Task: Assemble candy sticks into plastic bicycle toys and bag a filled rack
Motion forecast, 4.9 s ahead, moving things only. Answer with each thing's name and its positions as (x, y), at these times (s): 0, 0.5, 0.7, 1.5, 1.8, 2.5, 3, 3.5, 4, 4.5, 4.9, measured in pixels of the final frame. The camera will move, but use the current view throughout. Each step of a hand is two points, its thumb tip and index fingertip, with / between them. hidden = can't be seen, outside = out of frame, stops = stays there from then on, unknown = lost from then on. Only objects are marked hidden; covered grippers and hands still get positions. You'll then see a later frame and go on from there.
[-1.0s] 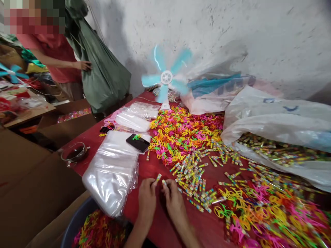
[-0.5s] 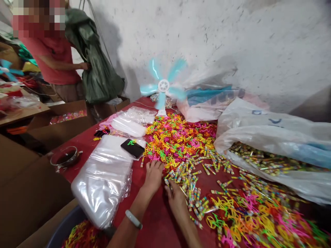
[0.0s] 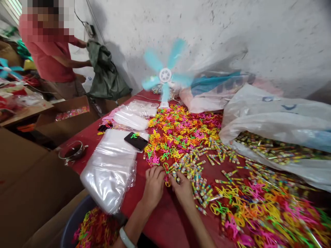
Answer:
pink plastic bicycle toy: (167, 179) (170, 186) (170, 187) (172, 192) (170, 193) (169, 195) (174, 199) (220, 210) (216, 213) stops
green plastic bicycle toy: hidden hidden (172, 176) (172, 176) (172, 176) (172, 176) (172, 176) (173, 174) (172, 189) (174, 190) (172, 192)
wrapped candy stick: (175, 176) (180, 186) (179, 189) (180, 190) (180, 189) (176, 203) (181, 205) (229, 205) hidden hidden hidden
wrapped candy stick: (178, 180) (184, 191) (181, 195) (187, 197) (186, 195) hidden hidden hidden (179, 196) (180, 197) (177, 198)
left hand: (162, 176)/(167, 175) (163, 177)/(167, 180) (169, 184)/(169, 184) (171, 192)/(169, 189) (169, 192)/(167, 197) (165, 197)/(168, 200) (172, 202)/(172, 205) (171, 178)/(171, 177) (171, 188)/(170, 190) (169, 190)/(172, 193) (167, 193)/(170, 197)
right hand: (169, 174)/(169, 177) (175, 184)/(173, 186) (174, 187)/(173, 191) (176, 190)/(176, 197) (178, 191)/(177, 190) (174, 202)/(172, 203) (179, 203)/(176, 206) (226, 206)/(219, 192) (178, 197)/(177, 194) (178, 197)/(179, 200) (177, 198)/(177, 205)

